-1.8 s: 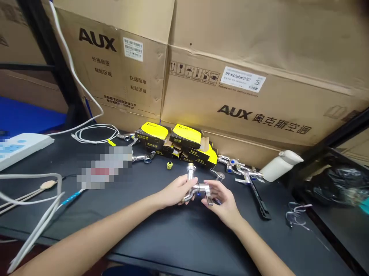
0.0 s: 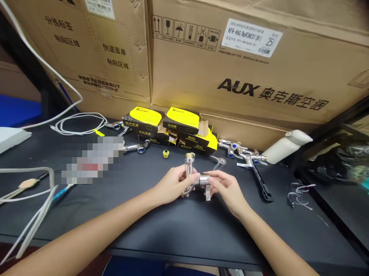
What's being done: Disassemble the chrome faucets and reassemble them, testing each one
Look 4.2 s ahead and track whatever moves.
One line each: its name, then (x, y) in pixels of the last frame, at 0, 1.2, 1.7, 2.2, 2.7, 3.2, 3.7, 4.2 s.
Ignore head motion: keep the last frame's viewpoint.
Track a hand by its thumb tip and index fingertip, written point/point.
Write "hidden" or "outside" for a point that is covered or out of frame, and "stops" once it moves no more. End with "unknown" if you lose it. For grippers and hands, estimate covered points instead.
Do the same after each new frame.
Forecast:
chrome faucet with blue-capped handle: (193, 178) (191, 175) (191, 176) (223, 162) (245, 155) (258, 151) (254, 152) (254, 152)
left hand: (202, 175)/(198, 179) (190, 166)/(198, 175) (201, 172)/(199, 168) (198, 165)/(202, 162) (196, 163)/(197, 166) (194, 165)/(193, 166) (189, 167)/(189, 166) (141, 155)/(143, 149)
right hand: (208, 179)/(204, 176) (209, 193)/(208, 180) (209, 181)/(207, 168) (233, 163)/(227, 159) unknown

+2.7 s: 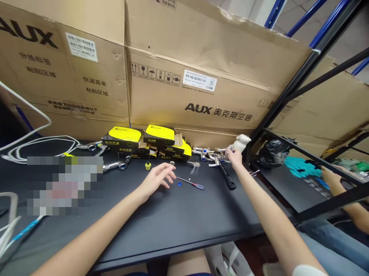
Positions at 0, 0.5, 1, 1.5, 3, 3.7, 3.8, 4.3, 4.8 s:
chrome faucet with blue-capped handle: (212, 157) (222, 154) (217, 154) stops
chrome faucet body: (116, 165) (116, 165) (116, 165) (122, 164) (157, 184) stops
brass faucet nozzle: (172, 163) (172, 163) (172, 163) (172, 163) (183, 172) (177, 177) (177, 178) (177, 180) (175, 186)
yellow valve cartridge: (148, 166) (148, 166) (148, 166) (148, 166) hidden (157, 168) (162, 170) (162, 167) (153, 164)
left hand: (175, 167)/(176, 170) (174, 170)/(173, 171) (170, 172)/(170, 172) (124, 171)/(125, 166) (162, 168)/(161, 170) (161, 167)/(160, 163) (164, 170)/(164, 165) (167, 172)/(165, 167) (158, 167)/(155, 164)

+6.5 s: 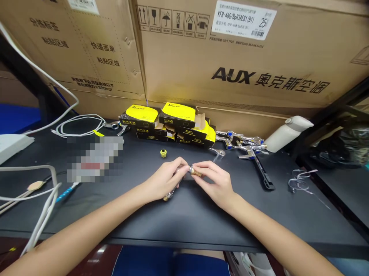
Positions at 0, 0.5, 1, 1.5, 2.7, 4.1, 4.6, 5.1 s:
chrome faucet body: (176, 182) (182, 184) (182, 188) (182, 187) (170, 175) hidden (170, 172) (181, 169)
brass faucet nozzle: (196, 172) (196, 171) (198, 172) (203, 175) (187, 175) hidden (186, 175) (191, 180)
yellow valve cartridge: (163, 153) (163, 153) (163, 153) (163, 153) (165, 152) (188, 174) (210, 150) (204, 156)
chrome lever handle: (219, 153) (219, 153) (219, 153) (219, 153) (211, 152) (195, 166) (218, 146) (212, 151)
left hand: (190, 168)/(188, 174) (194, 174)/(194, 175) (195, 176)/(196, 177) (194, 178)/(195, 176) (169, 156)/(169, 152) (196, 180)/(188, 169) (179, 176)/(170, 167) (182, 176)/(181, 165)
right hand: (196, 176)/(190, 171) (197, 170)/(198, 178) (198, 169)/(203, 184) (196, 173)/(202, 185) (210, 157)/(211, 151) (195, 176)/(196, 163) (215, 150)/(217, 145) (210, 156)/(212, 147)

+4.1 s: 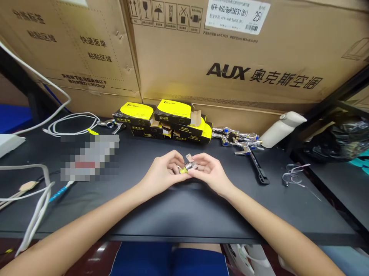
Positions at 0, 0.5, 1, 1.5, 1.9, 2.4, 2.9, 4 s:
chrome faucet body: hidden (166, 170) (177, 166) (162, 151) stops
brass faucet nozzle: hidden (182, 172) (188, 176) (174, 157) stops
yellow valve cartridge: (183, 170) (205, 147) (199, 153) (186, 176) hidden hidden hidden (184, 175)
chrome lever handle: (190, 163) (213, 142) (207, 147) (187, 172) (183, 175) (183, 173) (191, 176) (192, 177)
small silver screw: (206, 165) (206, 165) (206, 165) (206, 165) (206, 165) (206, 166) (202, 164) (200, 178)
left hand: (191, 176)/(184, 166) (175, 173)/(167, 164) (178, 173)/(177, 162) (165, 155)/(163, 146) (171, 158)/(170, 142) (187, 183)/(191, 170) (193, 184)/(198, 174) (194, 191)/(200, 173)
right hand: (190, 173)/(191, 160) (211, 147)/(212, 141) (205, 152)/(207, 144) (190, 179)/(183, 163) (186, 185)/(181, 168) (210, 167)/(208, 166) (204, 167)/(200, 163) (214, 179)/(208, 166)

